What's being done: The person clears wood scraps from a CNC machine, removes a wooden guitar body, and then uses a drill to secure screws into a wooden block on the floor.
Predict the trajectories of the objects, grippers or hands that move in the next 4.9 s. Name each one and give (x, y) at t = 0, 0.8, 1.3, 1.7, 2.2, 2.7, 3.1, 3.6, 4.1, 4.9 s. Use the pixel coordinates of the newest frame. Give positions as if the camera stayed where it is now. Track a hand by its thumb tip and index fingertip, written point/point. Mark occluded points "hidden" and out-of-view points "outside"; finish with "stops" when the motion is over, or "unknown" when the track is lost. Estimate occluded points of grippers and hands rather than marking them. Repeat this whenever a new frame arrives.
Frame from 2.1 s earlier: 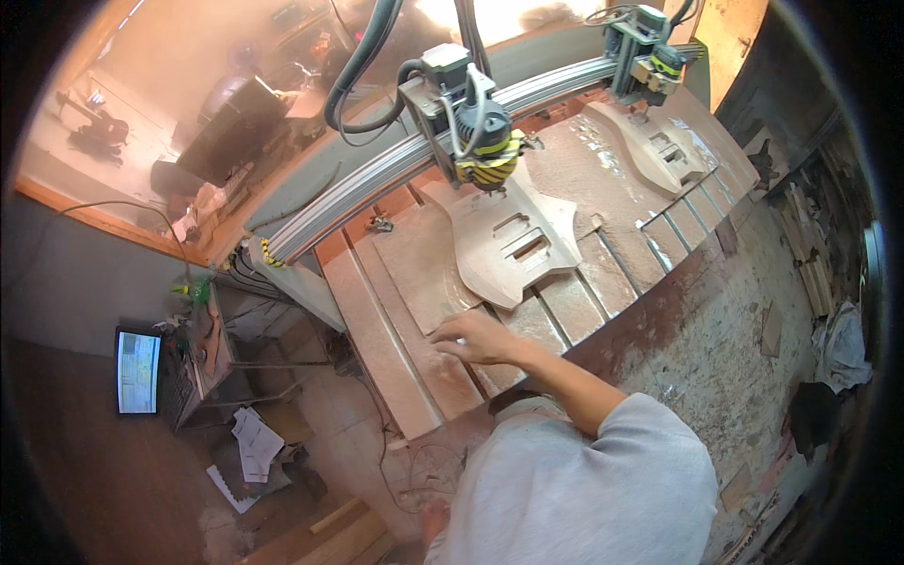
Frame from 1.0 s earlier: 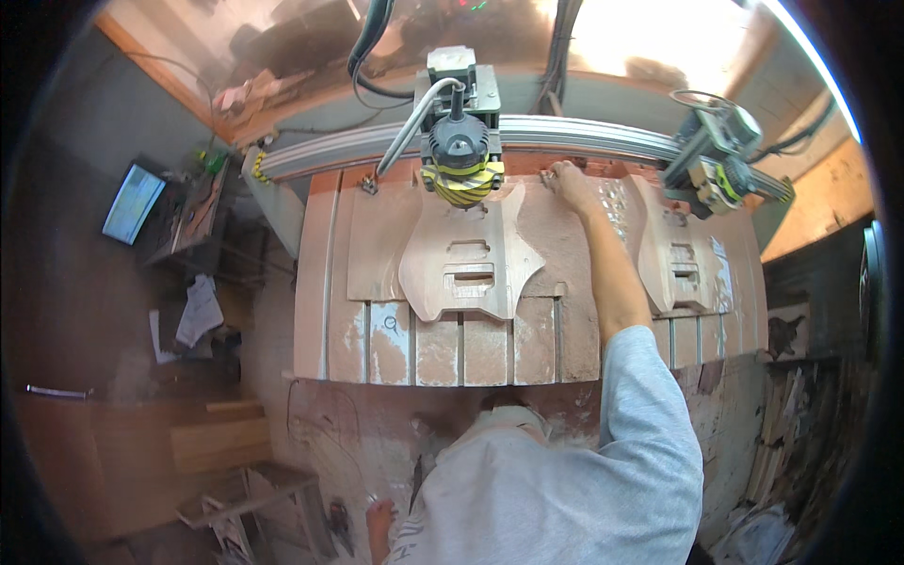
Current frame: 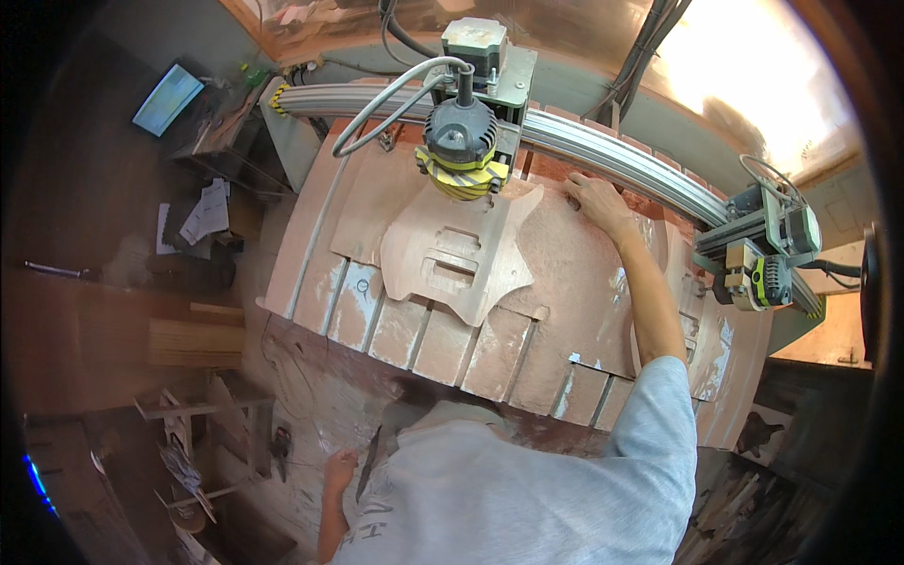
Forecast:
wooden guitar body on narrow backing board: (452, 250) (452, 250) (452, 250) (452, 250) (452, 250) (451, 251) (444, 269) (438, 319) (435, 328) (419, 374)
left hand: (354, 456)/(354, 455) (361, 463)/(361, 462) (363, 467)/(362, 467) (363, 467)/(364, 466) (360, 449)/(359, 448) (332, 277)/(316, 264) (342, 245)/(325, 232) (327, 328)/(313, 312) (328, 325)/(340, 320) (364, 437)/(376, 428)
right hand: (578, 196)/(568, 187) (571, 184)/(577, 188) (576, 189)/(575, 193) (581, 187)/(579, 184) (570, 191)/(575, 180) (544, 201)/(546, 189) (546, 227)/(542, 211) (533, 269)/(528, 248) (562, 375)/(569, 373) (498, 448)/(484, 430)

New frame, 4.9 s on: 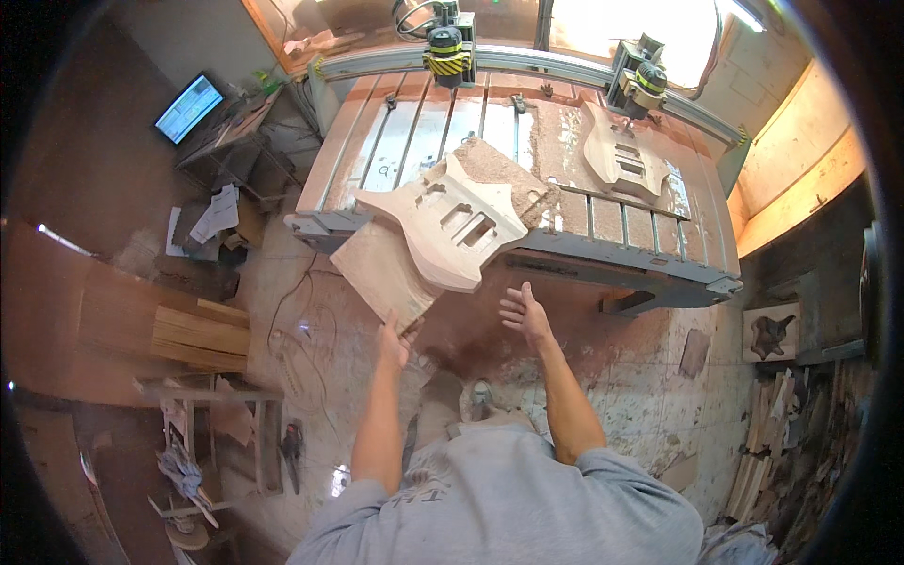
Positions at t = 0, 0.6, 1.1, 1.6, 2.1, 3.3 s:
wooden guitar body on narrow backing board: (445, 229) (473, 261) (426, 377) (413, 457) (424, 443) (402, 476)
left hand: (396, 308)/(407, 306) (452, 367)/(467, 368) (407, 504)/(409, 509) outside outside outside
right hand: (528, 285)/(511, 292) (514, 300)/(505, 283) (471, 388)/(464, 364) (425, 449)/(426, 443) (431, 450)/(437, 441) (418, 492)/(418, 487)

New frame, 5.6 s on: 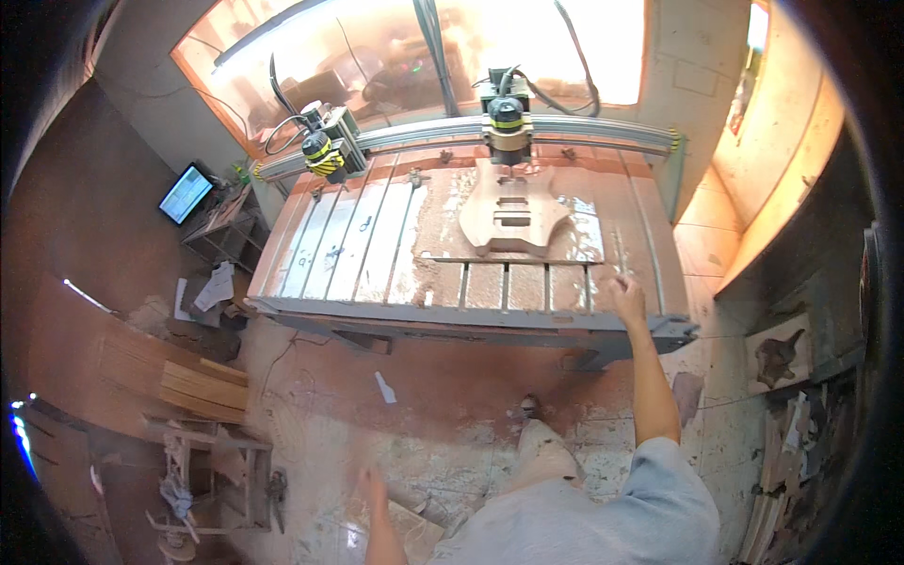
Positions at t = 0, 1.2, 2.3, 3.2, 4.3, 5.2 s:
dusty dark hold-down clamp: (568, 154) (568, 154) (579, 172) (584, 176) (571, 170) (579, 165)
left hand: (373, 465)/(371, 466) (415, 253)/(403, 249) (425, 271)/(407, 261) (426, 267)/(407, 255) stops
right hand: (612, 281)/(615, 276) (590, 262)/(594, 253) (575, 169)/(577, 158) (580, 165)/(582, 157) (562, 159)/(569, 151) (568, 159)/(569, 156)

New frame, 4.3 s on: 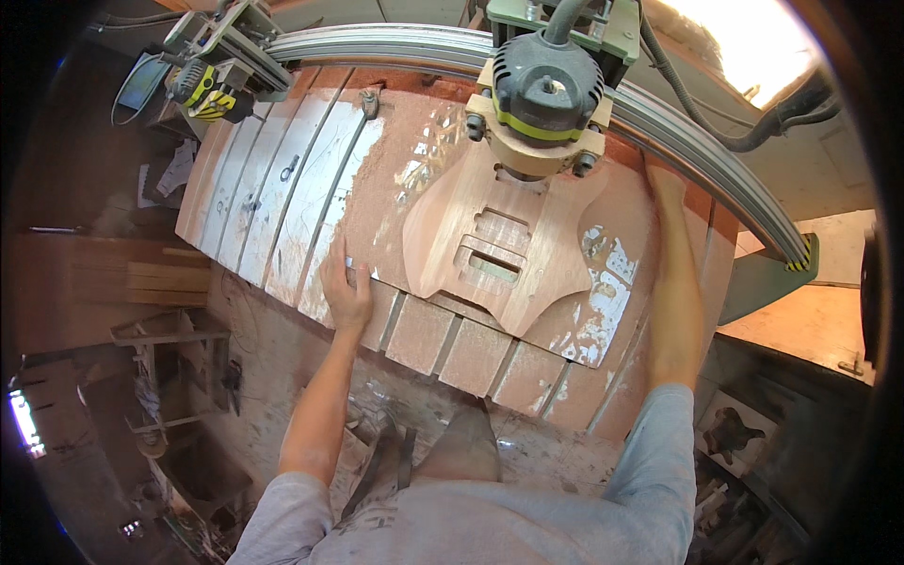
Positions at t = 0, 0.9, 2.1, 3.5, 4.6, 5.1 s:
dusty dark hold-down clamp: (650, 167) (665, 173) (668, 172) (645, 162) stops
dusty dark hold-down clamp: (430, 79) (430, 79) (430, 79) (430, 79) (455, 89) (468, 97)
left hand: (363, 267)/(342, 237) (369, 266)/(345, 236) (370, 266)/(346, 236) (368, 265)/(347, 236) (316, 244)/(311, 225) (313, 244)/(309, 225)
right hand: (645, 140)/(661, 130) (654, 150)/(659, 143) (664, 152)/(670, 145) (642, 208)/(659, 191) (459, 98)/(467, 96) (505, 82)/(494, 65)

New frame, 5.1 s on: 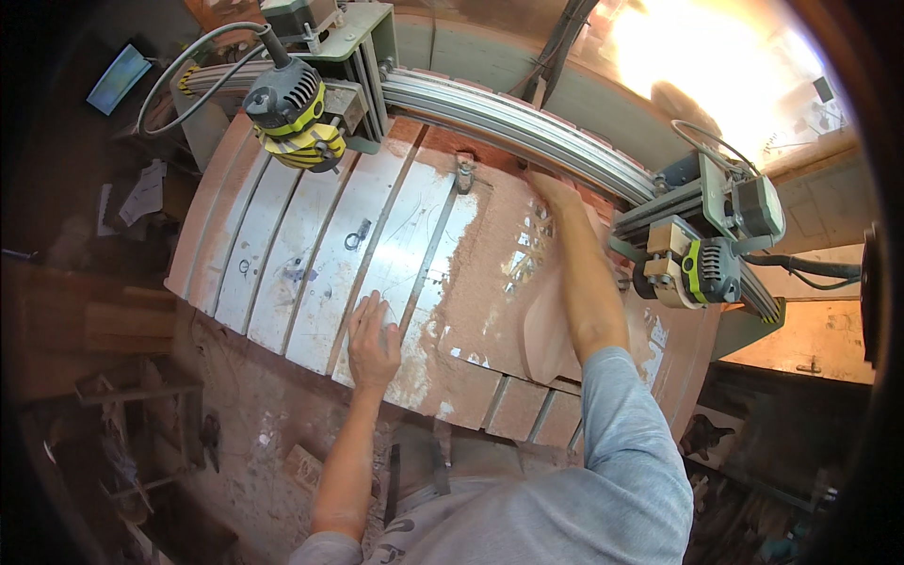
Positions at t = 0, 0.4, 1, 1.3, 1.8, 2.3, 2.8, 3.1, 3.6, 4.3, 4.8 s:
wooden guitar body on wide backing board: (572, 318) (572, 318) (572, 318) (572, 318) (588, 322) (578, 309) (586, 336) (562, 365) (541, 398) (546, 396) (576, 449)
dusty dark hold-down clamp: (525, 169) (546, 175) (519, 166) (533, 166) (533, 166) (533, 166) (533, 166) (533, 166) (533, 166) hidden hidden
left hand: (392, 326)/(385, 304) (395, 326)/(387, 303) (392, 326)/(384, 302) (394, 326)/(386, 302) (440, 301)/(428, 282) (451, 289)/(439, 273) (450, 346)/(439, 329) (426, 373)/(417, 358) (411, 395)/(398, 387) (415, 430)/(415, 425) (459, 547)/(469, 532)
right hand: (559, 160)/(551, 141) (525, 158)/(533, 145) (512, 159)/(515, 155) (522, 220)/(521, 212) (648, 373)/(661, 370) (625, 368)/(643, 371) (635, 382)/(651, 378) (615, 411)/(626, 408) (603, 432)/(606, 431) (631, 411)/(616, 405) (674, 370)/(665, 375)

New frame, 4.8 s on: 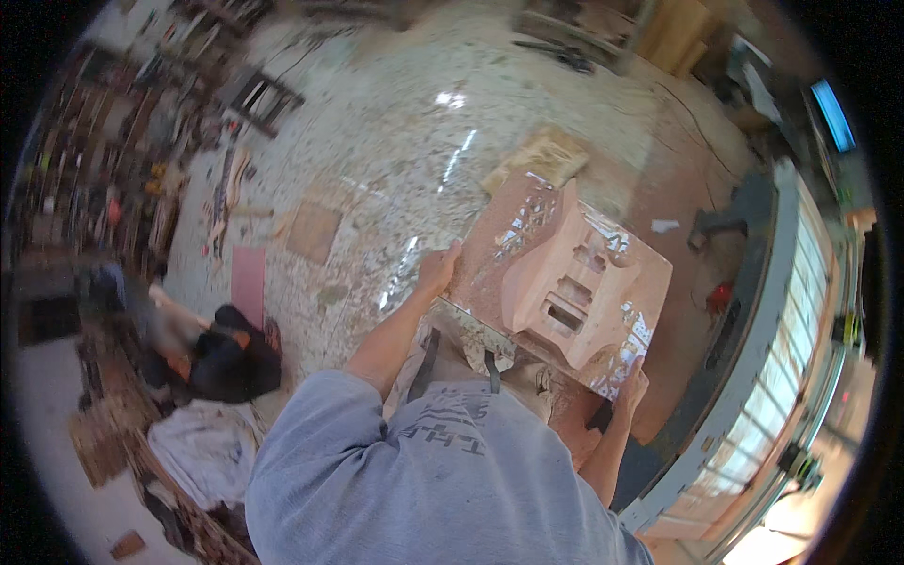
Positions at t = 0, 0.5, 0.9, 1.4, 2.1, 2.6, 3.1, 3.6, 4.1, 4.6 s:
wooden guitar body on wide backing board: (572, 287) (622, 279) (569, 245) (565, 221) (540, 170) (522, 160) (519, 156) (503, 157) stops
left hand: (455, 235)/(452, 255) (468, 315)/(463, 336) (481, 291)/(476, 310) (495, 275)/(490, 295) (455, 204)/(452, 211) (453, 165)/(446, 167) (447, 159)/(444, 165) (450, 221)/(442, 224) (403, 274)/(418, 284) (371, 314)/(378, 324)
right hand: (643, 352)/(628, 361) (702, 277)/(696, 291) (630, 231)/(633, 242) (623, 198)/(633, 207) (607, 118)/(597, 136) (607, 163)/(603, 162) (613, 334)/(610, 344) (635, 260)/(626, 278) (619, 181)/(625, 177) (509, 176)/(511, 165)

